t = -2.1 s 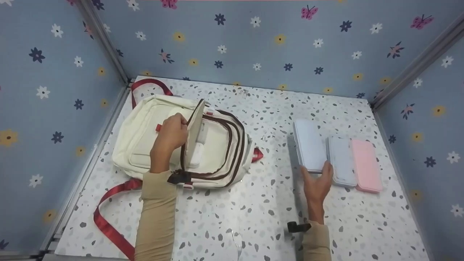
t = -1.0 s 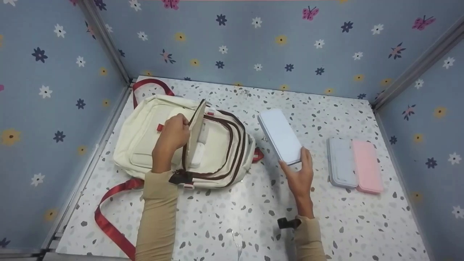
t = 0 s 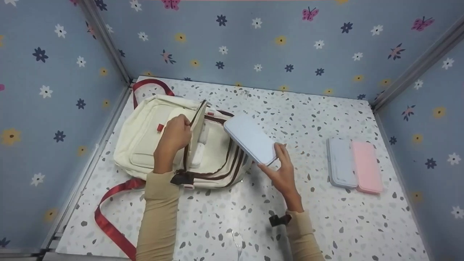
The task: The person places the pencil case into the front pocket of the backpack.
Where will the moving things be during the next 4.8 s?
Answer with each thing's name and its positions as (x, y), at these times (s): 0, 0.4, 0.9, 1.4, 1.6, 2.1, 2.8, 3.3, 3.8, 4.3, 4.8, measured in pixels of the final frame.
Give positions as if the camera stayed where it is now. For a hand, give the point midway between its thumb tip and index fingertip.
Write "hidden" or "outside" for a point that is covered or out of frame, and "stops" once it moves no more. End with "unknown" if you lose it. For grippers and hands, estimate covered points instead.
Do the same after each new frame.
light blue pencil case: (251, 139) (241, 141) (226, 142) (225, 140) (225, 139) (223, 137) (216, 133) (212, 132) (209, 131) stops
left hand: (184, 122) (184, 122) (183, 122) (184, 121) (183, 121) (189, 119) (192, 119) stops
right hand: (262, 150) (252, 149) (238, 147) (238, 144) (239, 142) (238, 138) (226, 133) (216, 130) (209, 128) (213, 130) (215, 129)

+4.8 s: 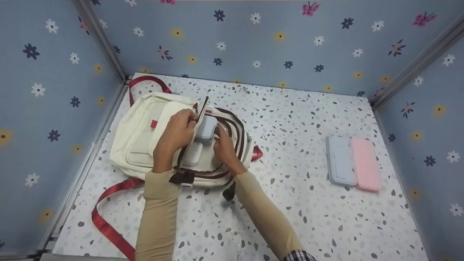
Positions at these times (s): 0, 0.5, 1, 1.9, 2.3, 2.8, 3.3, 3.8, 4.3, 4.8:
left hand: (190, 117) (189, 117) (187, 118) (184, 118) (183, 118) stops
right hand: (213, 127) (211, 127) (213, 129) (235, 131) (250, 135) (266, 140) (282, 149) (295, 157) (313, 168) (330, 176)

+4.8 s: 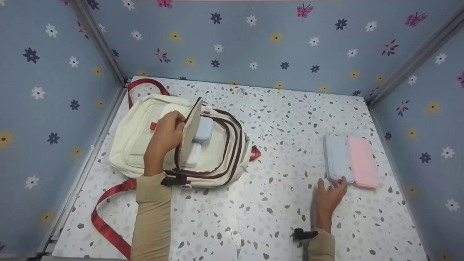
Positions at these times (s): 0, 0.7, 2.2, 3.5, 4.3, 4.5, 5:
light blue pencil case with embossed lid: (339, 159) (338, 158) (337, 155) (329, 143) (310, 135) (305, 134) (289, 134)
right hand: (327, 174) (335, 175) (334, 166) (329, 156) (316, 150) (312, 150) (299, 149)

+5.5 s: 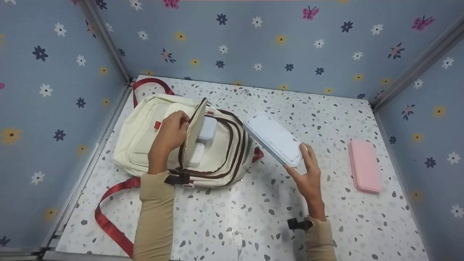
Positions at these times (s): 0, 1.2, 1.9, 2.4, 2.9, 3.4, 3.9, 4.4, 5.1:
light blue pencil case with embossed lid: (273, 140) (228, 159) (222, 158) (217, 156) (213, 154) (206, 154) (204, 153) stops
right hand: (288, 152) (244, 163) (239, 161) (234, 158) (226, 156) (213, 154) (207, 151) (210, 151) (214, 153)

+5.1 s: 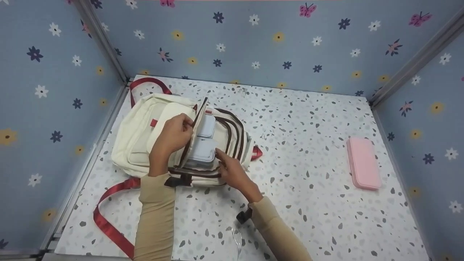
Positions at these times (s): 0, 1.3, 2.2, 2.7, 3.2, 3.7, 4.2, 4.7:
right hand: (212, 152) (219, 147) (252, 145) (272, 147) (291, 155) (313, 159) (339, 164) unknown

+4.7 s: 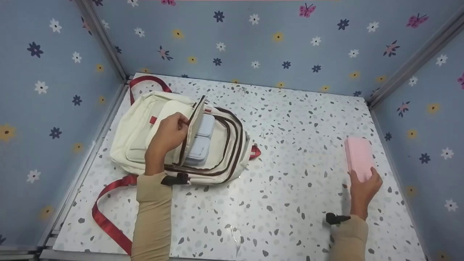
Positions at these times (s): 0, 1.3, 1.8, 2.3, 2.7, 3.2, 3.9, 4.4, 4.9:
pink pencil case: hidden (361, 160) (361, 159) (360, 159) (360, 157) (364, 153) (367, 149) (366, 147) (365, 144)

